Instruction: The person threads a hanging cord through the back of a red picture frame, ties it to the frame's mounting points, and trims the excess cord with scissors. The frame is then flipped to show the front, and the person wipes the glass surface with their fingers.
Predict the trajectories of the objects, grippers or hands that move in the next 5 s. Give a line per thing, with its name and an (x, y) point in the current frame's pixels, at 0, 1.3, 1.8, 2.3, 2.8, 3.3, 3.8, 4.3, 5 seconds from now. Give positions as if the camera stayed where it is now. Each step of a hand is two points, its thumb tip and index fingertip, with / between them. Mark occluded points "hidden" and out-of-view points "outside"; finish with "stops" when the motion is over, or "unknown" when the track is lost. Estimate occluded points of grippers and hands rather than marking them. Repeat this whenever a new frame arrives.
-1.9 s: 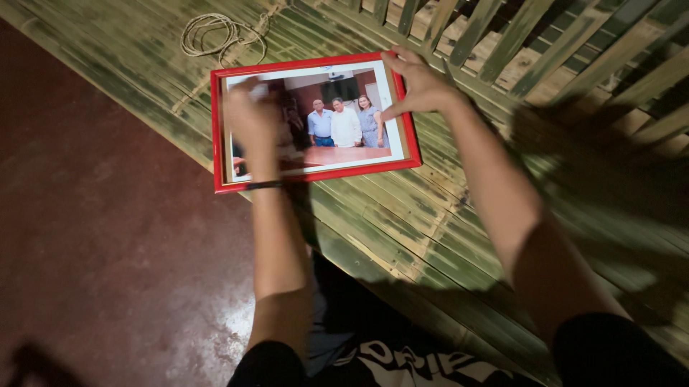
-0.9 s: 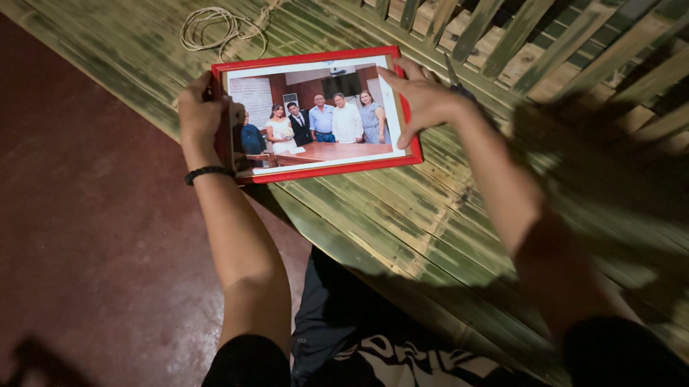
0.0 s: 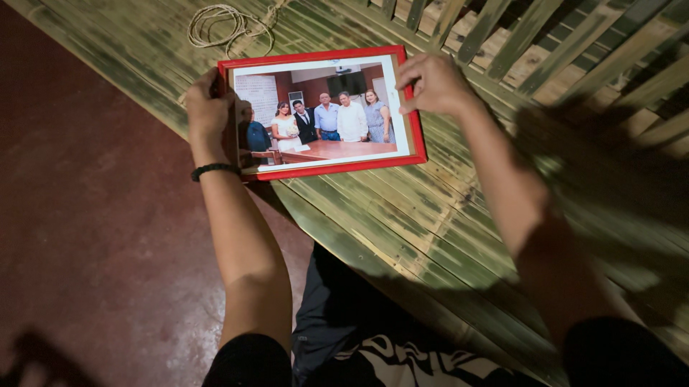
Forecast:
right hand: (399, 115)/(396, 86) (423, 128)/(420, 131) (428, 84)/(394, 62) (431, 134)/(410, 134) (423, 76)/(384, 62) (428, 116)/(410, 127) (422, 90)/(398, 95) (429, 97)/(399, 103) (432, 93)/(399, 98)

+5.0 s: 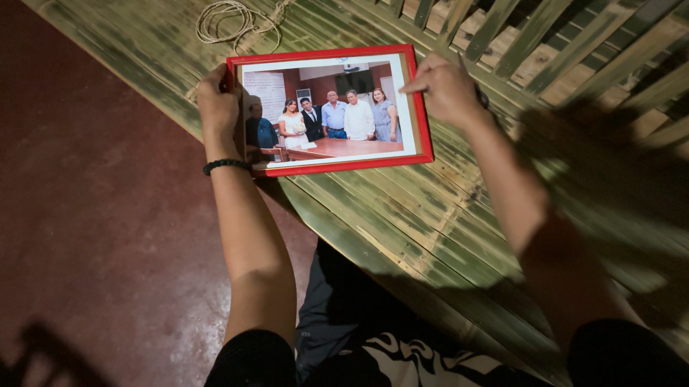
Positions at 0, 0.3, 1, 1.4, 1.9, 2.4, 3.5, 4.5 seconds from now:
left hand: (235, 89)/(224, 61) (232, 91)/(224, 64) (233, 92)/(223, 64) (233, 93)/(227, 65) (234, 92)/(230, 70) (234, 89)/(222, 61) (237, 90)/(224, 64) (253, 92)/(228, 66)
right hand: (440, 91)/(406, 95) (438, 88)/(406, 88) (432, 88)/(400, 80) (440, 116)/(423, 130) (427, 61)/(424, 70) (445, 111)/(424, 122) (420, 83)/(433, 97) (438, 105)/(412, 108)

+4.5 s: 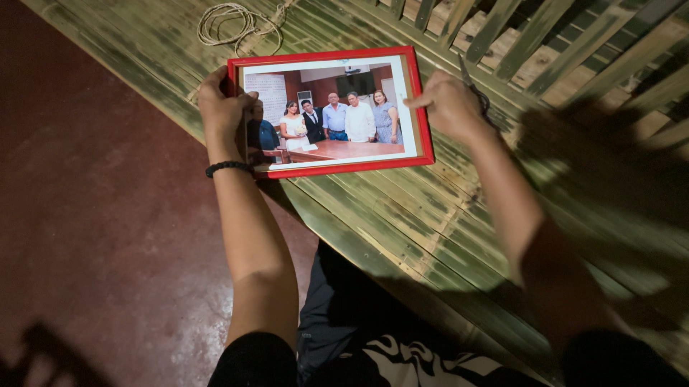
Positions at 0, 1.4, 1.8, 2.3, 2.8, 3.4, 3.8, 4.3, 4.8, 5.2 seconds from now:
red picture frame: (331, 113) (335, 108) (338, 87) (333, 51) (337, 80) (351, 109) stops
beige hanging cord: hidden hidden hidden hidden (348, 52) (349, 64) (349, 64) (352, 67) (352, 82) (350, 76)
left hand: (253, 94)/(228, 68) (230, 93)/(219, 59) (223, 68)/(214, 37) (203, 40)/outside (211, 73)/(202, 67) (238, 102)/(237, 86) (253, 97)/(252, 87) (267, 123)/(268, 103) (254, 109)/(250, 91) (258, 96)/(253, 93)
right hand: (437, 107)/(412, 109) (433, 87)/(435, 82) (446, 70)/(448, 56) (464, 28)/(464, 13) (457, 76)/(455, 81) (450, 104)/(441, 101) (437, 101)/(437, 82) (434, 105)/(435, 98) (440, 98)/(443, 97) (440, 88)/(440, 89)

